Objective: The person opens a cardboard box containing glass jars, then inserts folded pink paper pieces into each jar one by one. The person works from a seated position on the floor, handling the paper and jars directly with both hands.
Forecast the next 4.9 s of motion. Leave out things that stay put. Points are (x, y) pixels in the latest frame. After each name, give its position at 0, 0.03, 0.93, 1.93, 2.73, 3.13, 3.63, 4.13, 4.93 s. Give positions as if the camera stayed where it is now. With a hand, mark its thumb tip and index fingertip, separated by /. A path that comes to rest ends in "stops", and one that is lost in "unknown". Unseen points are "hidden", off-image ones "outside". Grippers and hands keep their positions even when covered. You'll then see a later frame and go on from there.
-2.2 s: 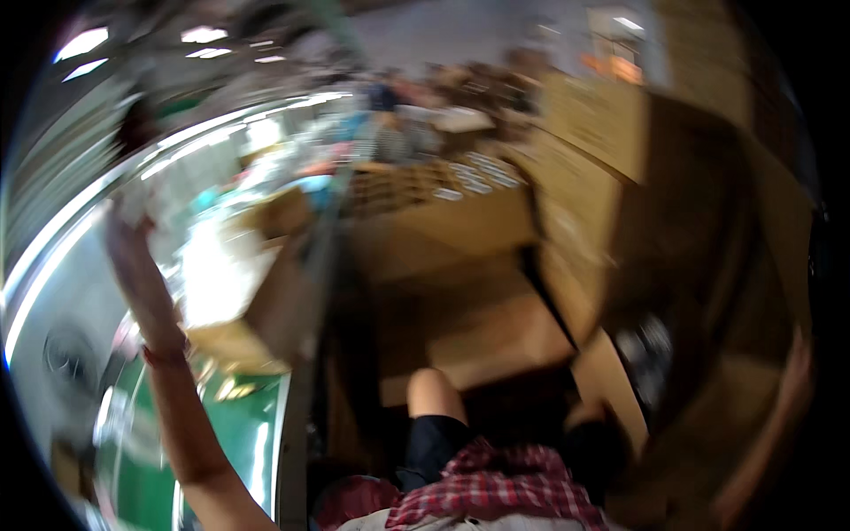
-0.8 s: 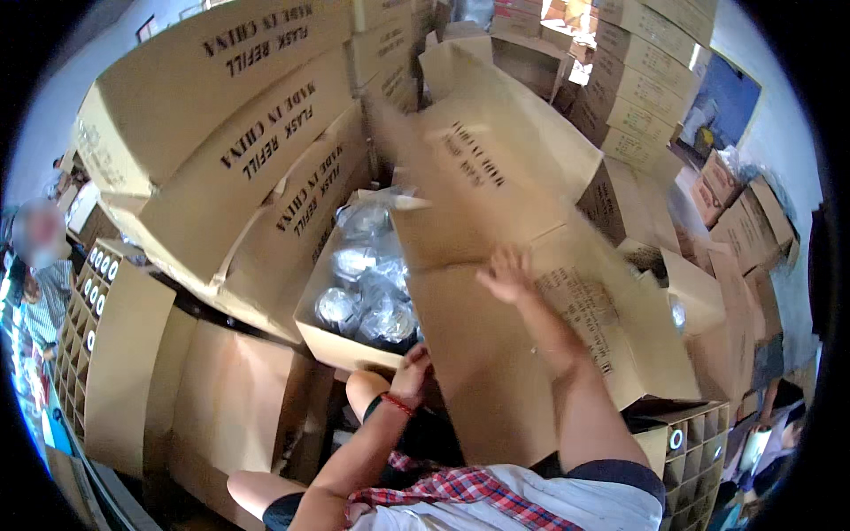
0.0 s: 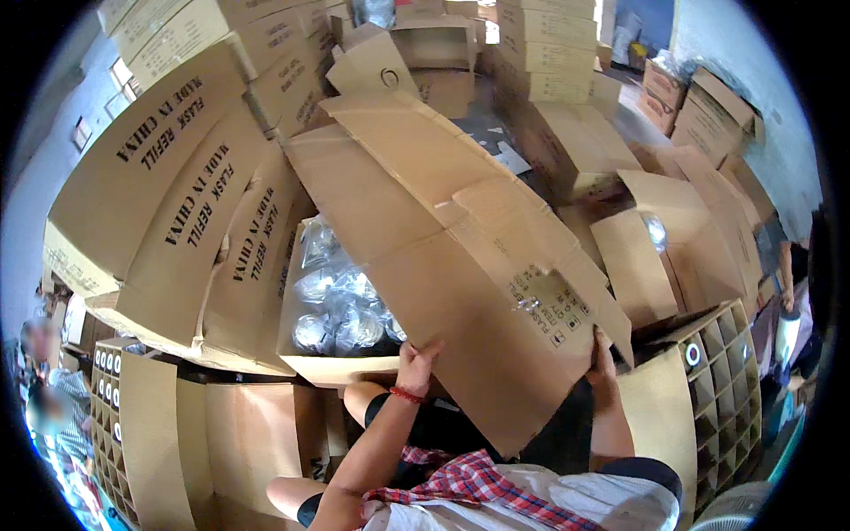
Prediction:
empty cardboard box with dividers: (458, 259) (457, 261) (412, 9) (349, 56) stops
left hand: (442, 347)/(442, 335) (438, 346)/(438, 335) (306, 309)/(280, 274) (355, 496)/(360, 491) (283, 484)/(291, 483) (132, 370)/(125, 375) (107, 339)/(110, 341) (85, 389)/(93, 376) (24, 356)/(22, 344)
right hand: (595, 332)/(587, 327) (595, 332)/(588, 325) (441, 33)/(456, 37) unknown

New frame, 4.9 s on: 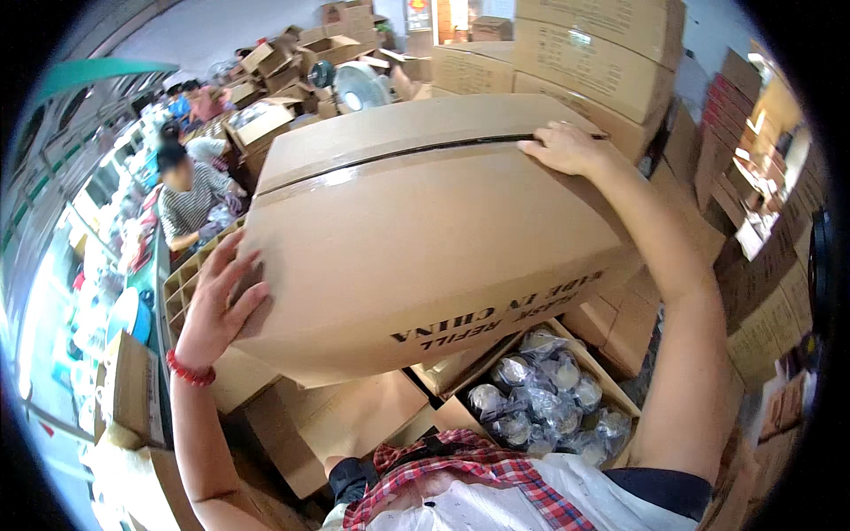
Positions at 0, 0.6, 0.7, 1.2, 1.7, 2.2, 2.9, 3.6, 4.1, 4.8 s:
left hand: (259, 285)/(254, 250) (300, 190)/(254, 109) (323, 141)/(292, 75) (241, 331)/(228, 209) (381, 465)/(396, 440) (383, 399)/(395, 385) (397, 415)/(416, 394) (376, 357)/(324, 282) (364, 326)/(313, 269) (236, 291)/(223, 267)
right hand: (529, 144)/(546, 141) (574, 48)/(604, 63) (608, 30)/(621, 43) (722, 214)/(724, 162) (591, 395)/(597, 370) (460, 154)/(444, 121) (417, 56)/(415, 49) (359, 59)/(365, 53) (351, 31)/(365, 14) (359, 71)/(364, 57)

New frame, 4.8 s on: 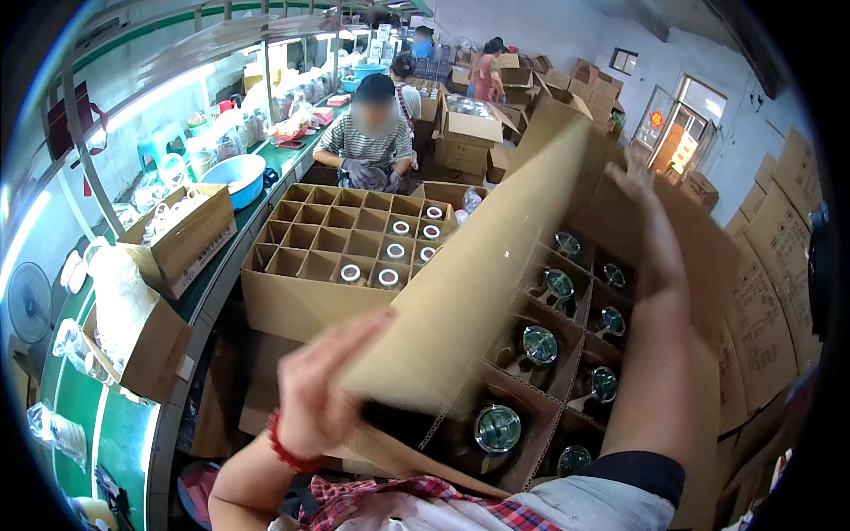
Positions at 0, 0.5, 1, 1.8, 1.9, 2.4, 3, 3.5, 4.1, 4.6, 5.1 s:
left hand: (360, 373)/(359, 318) (294, 307)/(295, 275) (369, 348)/(395, 360) (352, 348)/(378, 363) (364, 348)/(390, 363) (378, 354)/(405, 367) (208, 475)/(233, 478) (173, 500)/(194, 497) (151, 500)/(170, 498) (137, 468)/(156, 471) (149, 395)/(164, 403)
right hand: (592, 175)/(603, 165) (584, 212)/(584, 222) (549, 223)/(561, 230) (682, 332)/(693, 319) (698, 371)/(710, 364) (708, 388)/(710, 399) (544, 251)/(572, 267) (352, 224)/(389, 235) (362, 343)/(373, 359) (418, 414)/(422, 429) (437, 421)/(440, 434)

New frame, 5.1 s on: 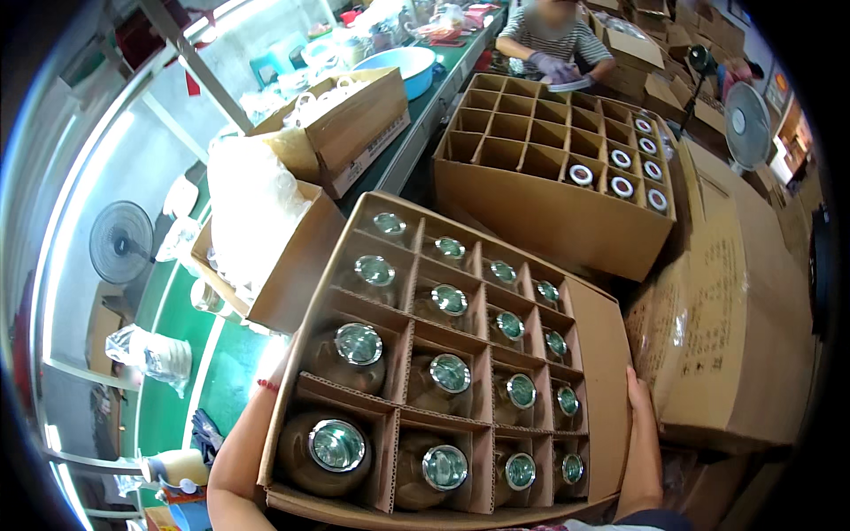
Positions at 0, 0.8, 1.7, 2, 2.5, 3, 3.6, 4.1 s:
left hand: (294, 328)/(314, 334) (339, 333)/(353, 343) (375, 457)/(392, 465) (382, 434)/(387, 436) (351, 398)/(355, 399) (373, 385)/(378, 390) (333, 443)/(339, 439) (448, 468)/(453, 460)
right hand: (632, 365)/(625, 378) (650, 356)/(658, 370) (524, 392)/(532, 358) (588, 388)/(589, 353) (673, 441)/(695, 417) (654, 416)/(683, 397) (639, 410)/(665, 388) (593, 389)/(595, 376)

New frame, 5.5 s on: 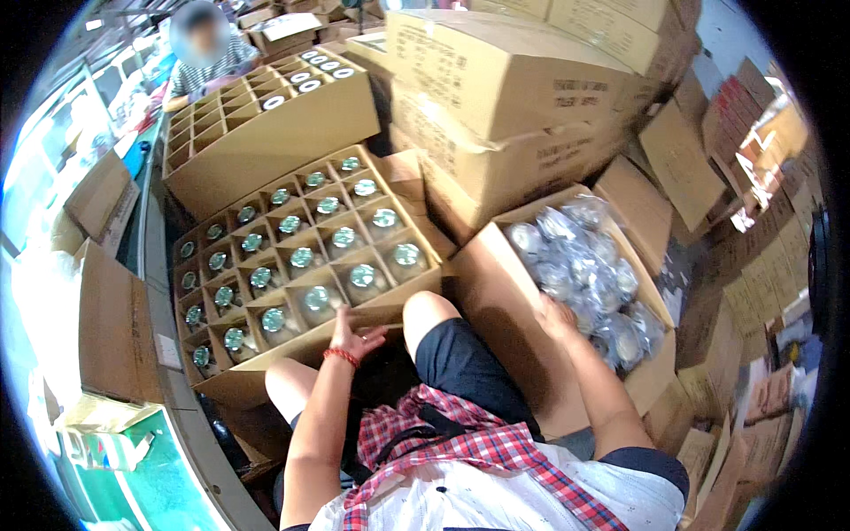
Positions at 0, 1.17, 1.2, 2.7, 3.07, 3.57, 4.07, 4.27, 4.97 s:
bunch of pink paper slips: hidden hidden hidden (315, 496) (313, 500) (316, 514) outside outside (242, 407)
left hand: (339, 303)/(360, 315) (215, 382)/(217, 382) (214, 384)/(218, 383) (325, 492)/(312, 505) (321, 497)/(309, 508) (321, 516)/(322, 521) outside outside (246, 418)/(235, 391)
right hand: (535, 312)/(540, 298) (440, 242)/(438, 239) (441, 242)/(438, 238) (512, 272)/(518, 271) (484, 284)/(490, 292) (479, 291)/(485, 299) (475, 287)/(481, 295) (475, 284)/(474, 278) (267, 352)/(266, 360)

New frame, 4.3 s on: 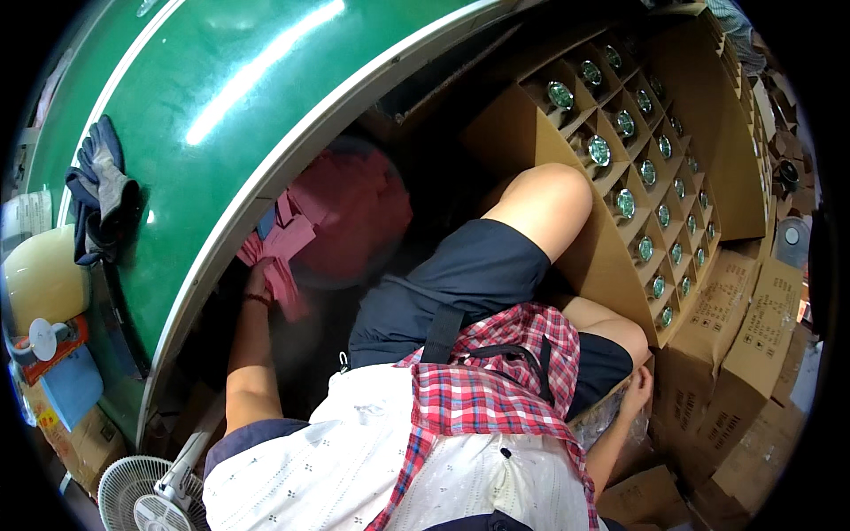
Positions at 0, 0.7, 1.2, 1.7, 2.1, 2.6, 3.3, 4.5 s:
bunch of pink paper slips: (276, 248) (604, 215) (661, 202) (661, 206) (665, 234) (655, 253) (647, 250) (663, 219)
single folded pink paper slip: hidden (650, 248) (686, 284) (680, 282) (700, 276) (673, 287) (669, 292) (658, 310)
left hand: (272, 254)/(278, 254) (576, 210)/(589, 175) (661, 192)/(658, 195) (660, 198)/(656, 205) (660, 226)/(658, 222) (656, 249)/(662, 239) (659, 244)/(654, 240) (665, 206)/(660, 209)
right hand: (640, 370)/(642, 366) (675, 267)/(659, 254) (711, 289)/(699, 292) (682, 286)/(680, 285) (696, 268)/(694, 258) (679, 290)/(677, 273) (663, 293)/(669, 282) (667, 315)/(670, 313)

